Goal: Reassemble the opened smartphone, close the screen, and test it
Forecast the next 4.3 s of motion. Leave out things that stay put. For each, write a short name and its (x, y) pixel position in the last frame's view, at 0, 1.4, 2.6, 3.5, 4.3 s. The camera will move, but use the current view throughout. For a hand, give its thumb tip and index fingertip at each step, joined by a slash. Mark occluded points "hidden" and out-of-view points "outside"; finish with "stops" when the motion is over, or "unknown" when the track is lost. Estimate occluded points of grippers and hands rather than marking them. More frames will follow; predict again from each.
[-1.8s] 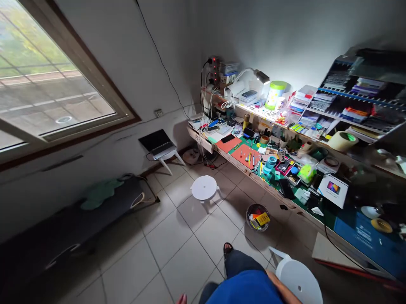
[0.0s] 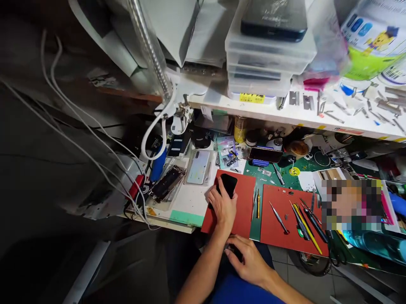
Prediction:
black smartphone: (227, 187) (222, 196) (222, 196) (222, 198) (200, 254)
left hand: (232, 192)/(218, 178) (224, 213)/(208, 201) (219, 214)/(208, 202) (225, 211)/(206, 196) (184, 242)/(206, 233)
right hand: (228, 252)/(222, 246) (233, 221)/(227, 220) (222, 217)/(221, 208) (234, 202)/(231, 199) (206, 252)/(203, 239)

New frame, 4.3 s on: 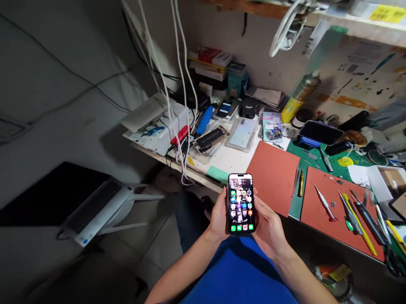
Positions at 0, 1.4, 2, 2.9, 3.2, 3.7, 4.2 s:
black smartphone: (241, 203) (238, 216) (241, 216) (240, 217) (241, 217) (242, 220) (244, 221)
left hand: (229, 185)/(250, 185) (226, 201)/(239, 191) (228, 204)/(236, 189) (228, 199)/(242, 190) (228, 199)/(242, 188) (229, 195)/(234, 181) (229, 197)/(235, 183)
right hand: (255, 198)/(246, 190) (254, 211)/(244, 202) (255, 211)/(246, 203) stops

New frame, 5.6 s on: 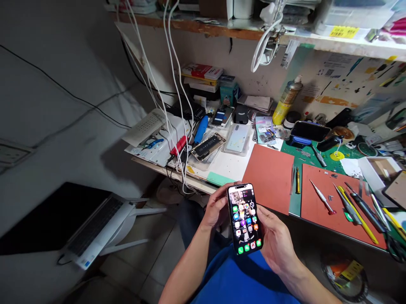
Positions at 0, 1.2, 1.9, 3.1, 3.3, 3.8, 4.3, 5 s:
black smartphone: (245, 219) (246, 216) (241, 211) (162, 255) (151, 265) (151, 263) (188, 252) (144, 225)
white charging cable: (183, 184) (183, 184) (183, 184) (183, 184) (185, 191) (194, 208) (205, 215) (219, 202)
left hand: (227, 199)/(232, 185) (227, 197)/(232, 184) (226, 190)/(244, 188) (133, 247)/(155, 225) (118, 260)/(145, 233) (122, 252)/(148, 227) (165, 231)/(194, 215) (105, 222)/(141, 194)
right hand: (257, 208)/(247, 203) (257, 205)/(247, 201) (256, 202)/(247, 200) (194, 211)/(194, 211) (187, 201)/(189, 196) (200, 215)/(203, 211) (211, 214)/(212, 220) (229, 224)/(231, 219)

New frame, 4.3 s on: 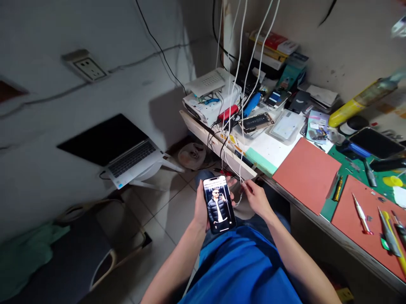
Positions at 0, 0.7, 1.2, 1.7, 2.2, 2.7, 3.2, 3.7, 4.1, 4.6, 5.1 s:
black smartphone: (219, 204) (193, 166) (190, 179) (195, 215) (270, 182) (283, 169) (285, 167) (291, 166) (290, 166) (298, 173) (299, 174)
white charging cable: (241, 180) (242, 178) (221, 213) (233, 196) (255, 163) (274, 160) (283, 160) (277, 160) (272, 159) (270, 157) (264, 154)
left hand: (205, 179)/(229, 178) (167, 149)/(197, 139) (169, 158)/(199, 154) (175, 187)/(204, 179) (259, 152)/(283, 159) (270, 145)/(289, 144) (273, 145)/(293, 145) (278, 141)/(299, 140) (278, 141)/(296, 139) (282, 145)/(300, 148) (289, 160)/(309, 169)
right hand: (242, 183)/(239, 189) (243, 201)/(244, 198) (276, 227)/(269, 219) unknown

